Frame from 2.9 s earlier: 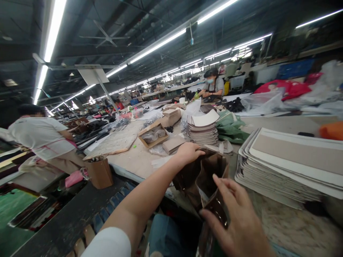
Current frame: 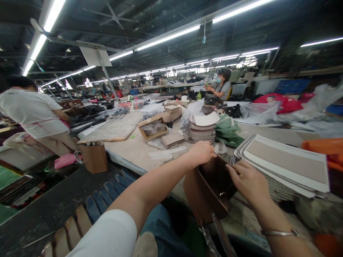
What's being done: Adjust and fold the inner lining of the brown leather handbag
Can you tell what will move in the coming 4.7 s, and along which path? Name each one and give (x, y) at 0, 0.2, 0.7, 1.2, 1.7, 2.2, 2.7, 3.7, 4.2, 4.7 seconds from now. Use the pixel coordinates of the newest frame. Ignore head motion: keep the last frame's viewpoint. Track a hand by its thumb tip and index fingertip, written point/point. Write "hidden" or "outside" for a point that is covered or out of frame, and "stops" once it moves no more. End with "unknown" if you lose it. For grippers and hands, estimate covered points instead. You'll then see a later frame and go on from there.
left hand: (217, 156)/(211, 155) (216, 155)/(210, 154) (210, 154)/(206, 154) (210, 154)/(205, 153) (196, 161)/(206, 149) (214, 160)/(210, 159) (214, 154)/(208, 154) (210, 162)/(207, 158) (206, 156)/(202, 156) (205, 162)/(205, 151)
right hand: (228, 166)/(232, 172) (223, 163)/(227, 163) (225, 162)/(228, 171) (217, 160)/(220, 161) (226, 165)/(232, 174) (227, 166)/(232, 175) (220, 167)/(227, 169) (218, 159)/(222, 165) (214, 155)/(215, 154) (215, 153)/(218, 158)

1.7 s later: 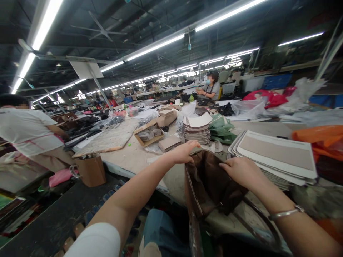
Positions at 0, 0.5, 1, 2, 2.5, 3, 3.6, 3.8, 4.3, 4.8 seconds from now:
brown leather handbag: (212, 184) (212, 187) (213, 188) (210, 188) (214, 189) (210, 187) (211, 188) (210, 189) (210, 188) (203, 190)
left hand: (193, 163)/(200, 150) (209, 160)/(205, 159) (209, 153)/(203, 154) (206, 162)/(202, 158) (202, 157)/(198, 158) (201, 163)/(200, 152) (200, 157)/(196, 159) (199, 155)/(194, 158) (200, 155)/(194, 157) (189, 158)/(193, 151)
right hand: (221, 164)/(228, 172) (221, 164)/(228, 172) (215, 166)/(222, 167) (213, 158)/(217, 164) (209, 155)/(209, 154) (210, 153)/(213, 157) (211, 153)/(213, 158) (210, 153)/(213, 158) (204, 153)/(203, 152) (209, 153)/(212, 156)

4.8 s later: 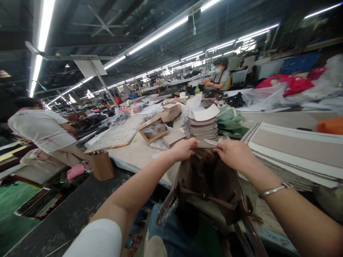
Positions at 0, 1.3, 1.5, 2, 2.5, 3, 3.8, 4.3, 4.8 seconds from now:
brown leather handbag: (209, 187) (215, 188) (217, 187) (201, 178) (210, 182) (212, 187) (217, 188) (218, 189) (213, 189)
left hand: (193, 154)/(198, 146) (207, 148)/(203, 150) (207, 148)/(203, 149) (205, 147)/(199, 144) (205, 153)/(204, 149) (203, 151)/(204, 150) (204, 151)/(203, 151) (208, 154)/(207, 150) (206, 150)/(206, 153)
right hand: (216, 149)/(220, 151) (216, 149)/(220, 151) (216, 148)/(220, 151) (215, 148)/(215, 147) (216, 147)/(218, 151) (217, 148)/(219, 151) (210, 150)/(207, 147) (210, 150)/(209, 150) (210, 148)/(211, 150)

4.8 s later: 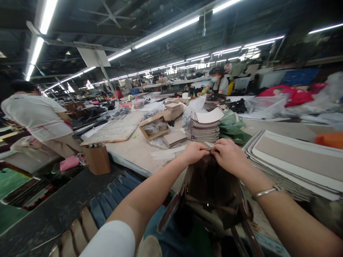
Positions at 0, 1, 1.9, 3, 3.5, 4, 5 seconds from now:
brown leather handbag: (213, 193) (221, 191) (222, 190) (204, 191) (205, 187) (206, 183) (208, 176)
left hand: (209, 153)/(208, 156) (208, 152)/(210, 152) (213, 152)/(212, 154) (191, 142)/(192, 145) unknown
right hand: (214, 151)/(214, 153) (218, 151)/(216, 148) (218, 153)/(219, 154) (258, 204)/(248, 197) (253, 237)/(224, 236) (229, 202)/(233, 195) (282, 229)/(265, 199)

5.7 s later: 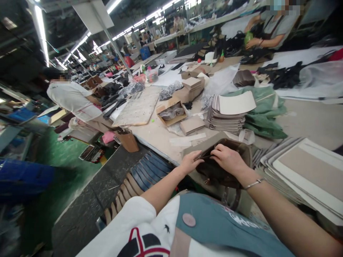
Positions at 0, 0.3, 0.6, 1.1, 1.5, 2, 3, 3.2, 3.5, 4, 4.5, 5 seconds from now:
brown leather handbag: (222, 164) (220, 164) (218, 163) stops
left hand: (203, 162)/(204, 152) (203, 159)/(205, 152) (202, 157)/(204, 151) (203, 157)/(203, 152) (204, 154)/(201, 156) (201, 154)/(199, 155) (200, 152)/(197, 155) (200, 152)/(197, 155) (202, 156)/(199, 150) (204, 147)/(199, 150) stops
right hand: (212, 156)/(212, 155) (209, 150)/(211, 151) (208, 149)/(211, 149) (208, 148)/(210, 149) (212, 148)/(214, 148) (216, 149)/(217, 149) (214, 141)/(216, 143) (214, 141)/(216, 142) (213, 140)/(216, 141) (213, 140)/(217, 140) (219, 138)/(222, 140) (218, 137)/(222, 139)

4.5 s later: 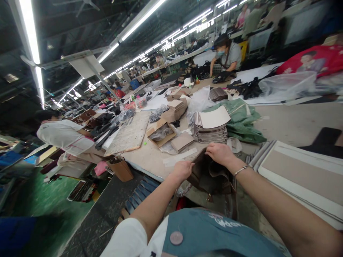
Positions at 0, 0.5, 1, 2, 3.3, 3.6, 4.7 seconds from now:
left hand: (194, 164)/(191, 167) (195, 165)/(191, 167) (196, 167)/(191, 166) (198, 159)/(194, 159) (205, 154)/(200, 153) (204, 153)/(201, 153) (206, 148)/(204, 150)
right hand: (206, 152)/(210, 153) (206, 151)/(210, 152) (205, 152)/(209, 152) (200, 155)/(204, 155) (220, 183)/(233, 162) (227, 185)/(236, 163) (230, 180)/(244, 165)

